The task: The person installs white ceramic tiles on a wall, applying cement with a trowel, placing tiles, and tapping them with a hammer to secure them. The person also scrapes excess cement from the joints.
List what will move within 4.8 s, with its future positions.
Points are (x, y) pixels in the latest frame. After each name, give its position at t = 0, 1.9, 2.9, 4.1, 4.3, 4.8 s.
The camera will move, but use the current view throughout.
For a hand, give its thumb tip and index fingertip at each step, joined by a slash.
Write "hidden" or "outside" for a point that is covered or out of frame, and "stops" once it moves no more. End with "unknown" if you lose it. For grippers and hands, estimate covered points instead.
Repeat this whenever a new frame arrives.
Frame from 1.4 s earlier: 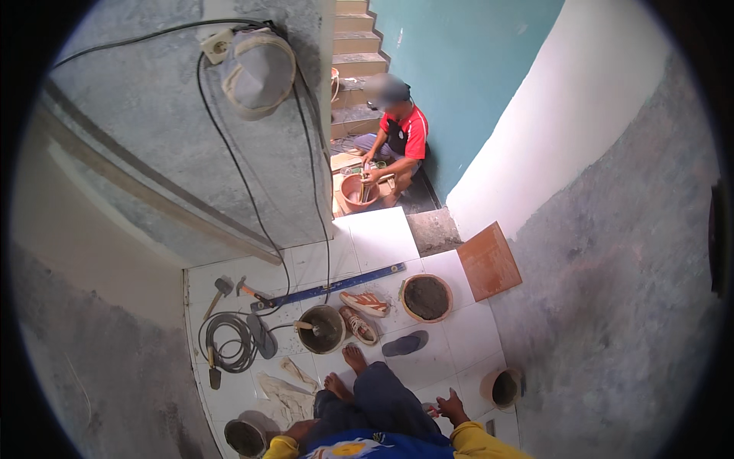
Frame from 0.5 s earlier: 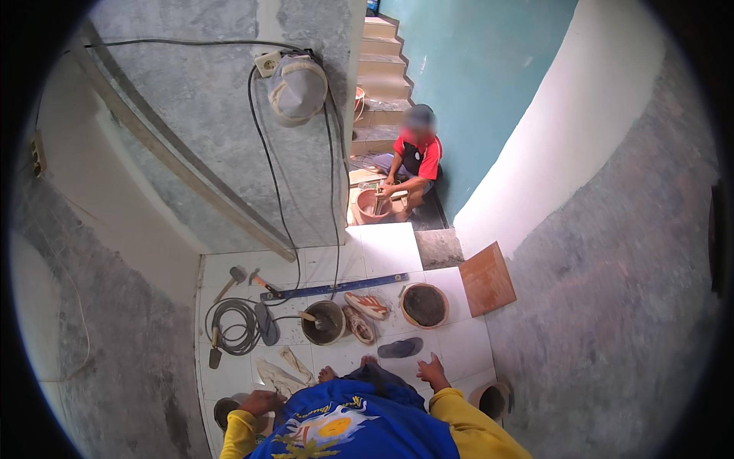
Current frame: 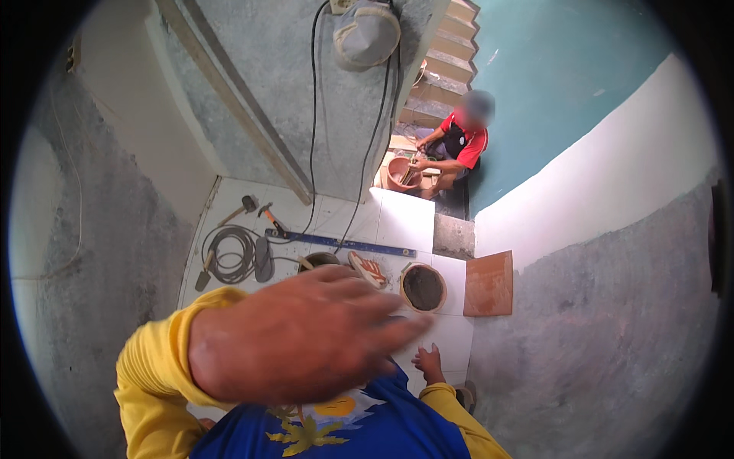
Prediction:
left hand: (377, 368)/(418, 320) (54, 226)/(79, 168) (258, 348)/(257, 335) (176, 245)/(208, 174) (91, 246)/(125, 165) (246, 359)/(242, 351)
right hand: (417, 348)/(431, 344) (416, 318)/(428, 309) (394, 384)/(412, 380) (433, 257)/(439, 261) (431, 238)/(435, 241) (376, 343)/(384, 341)

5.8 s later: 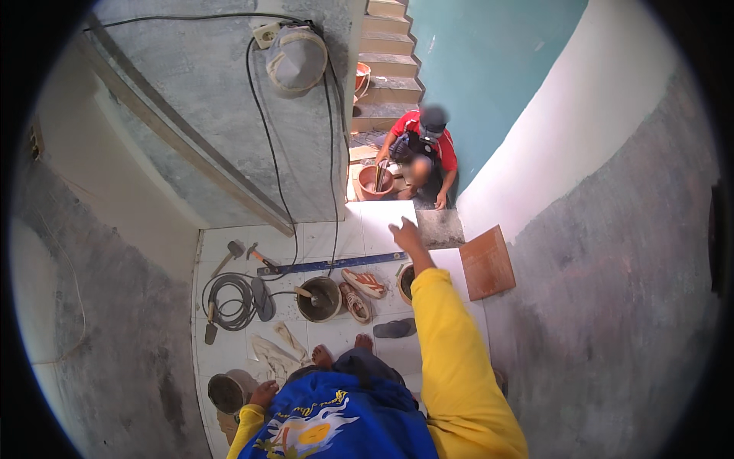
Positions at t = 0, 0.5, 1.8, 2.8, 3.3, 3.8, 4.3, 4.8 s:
left hand: (275, 386)/(275, 383) (274, 402)/(272, 402) (260, 360)/(260, 360) (256, 377)/(259, 378) (274, 395)/(275, 396) (289, 382)/(290, 376) (281, 387)/(286, 382) (280, 385)/(277, 383)
right hand: (388, 225)/(402, 218) (384, 340)/(391, 339) (396, 364)/(401, 364) (377, 209)/(386, 216) (389, 321)/(396, 316) (383, 346)/(392, 338) (395, 345)/(405, 338) (392, 349)/(402, 340)

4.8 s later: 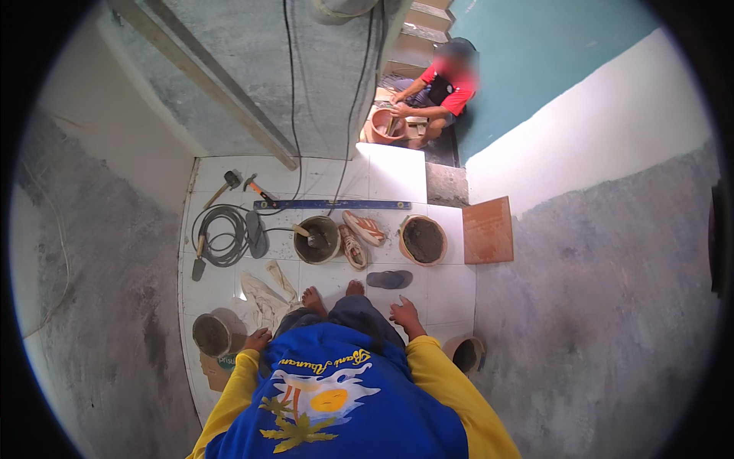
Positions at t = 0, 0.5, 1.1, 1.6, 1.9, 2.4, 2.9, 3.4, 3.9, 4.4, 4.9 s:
left hand: (271, 331)/(267, 328) (261, 329)/(261, 327) (258, 326)/(258, 323) (267, 323)/(265, 322) (294, 335)/(291, 331) (287, 339)/(289, 339) (279, 324)/(281, 328) (310, 324)/(312, 331) (325, 329)/(327, 328) (349, 348)/(348, 343) (402, 388)/(408, 373)
right hand: (390, 303)/(399, 294) (386, 302)/(396, 294) (400, 302)/(404, 298) (430, 308)/(436, 302) (408, 315)/(418, 306) (388, 321)/(394, 308) (375, 314)/(371, 316) (406, 321)/(410, 324) (375, 240)/(389, 239) (386, 278)/(390, 269) (377, 297)/(376, 285)

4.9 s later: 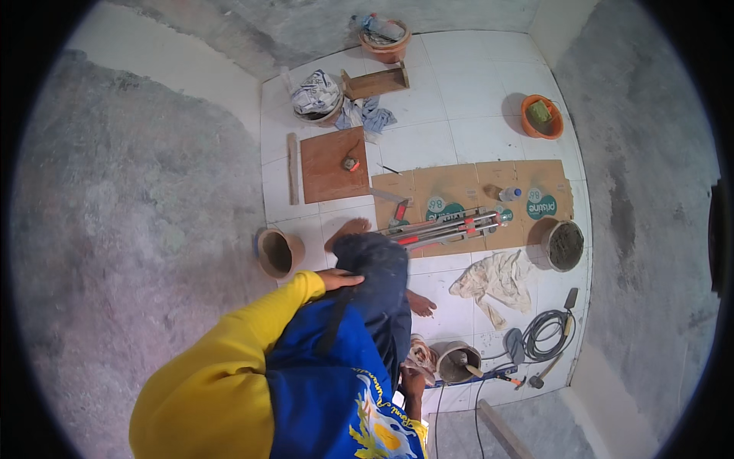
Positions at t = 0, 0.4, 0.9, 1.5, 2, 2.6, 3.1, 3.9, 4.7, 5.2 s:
brown-backed square ceramic tile: (334, 164) (334, 164) (334, 164) (334, 164) (334, 164) (330, 163) (321, 168) (444, 289) (365, 438) (347, 435)
orange and black tape measure: (350, 164) (350, 164) (354, 165) (339, 199) (312, 204) (292, 219) (284, 214) (299, 181) (375, 217) (375, 229)
black marker with white cap: (390, 170) (390, 170) (387, 168) (389, 207) (368, 158) (358, 152) (329, 162) (421, 317) hidden hidden
left hand: (362, 284)/(353, 280) (322, 218)/(317, 210) (355, 176)/(354, 160) (343, 203)/(341, 205) (302, 206)/(318, 206) (281, 221)/(294, 223) (275, 212)/(287, 214) (303, 165)/(309, 174) (397, 209)/(392, 216) (397, 224)/(392, 227)
right hand: (403, 363)/(404, 367) (405, 257)/(409, 261) (395, 176)/(399, 172) (390, 223)/(392, 227) (368, 165)/(378, 169) (354, 167)/(364, 173) (322, 175)/(328, 178) (412, 302)/(409, 311) (356, 443)/(354, 438) (335, 440)/(335, 436)

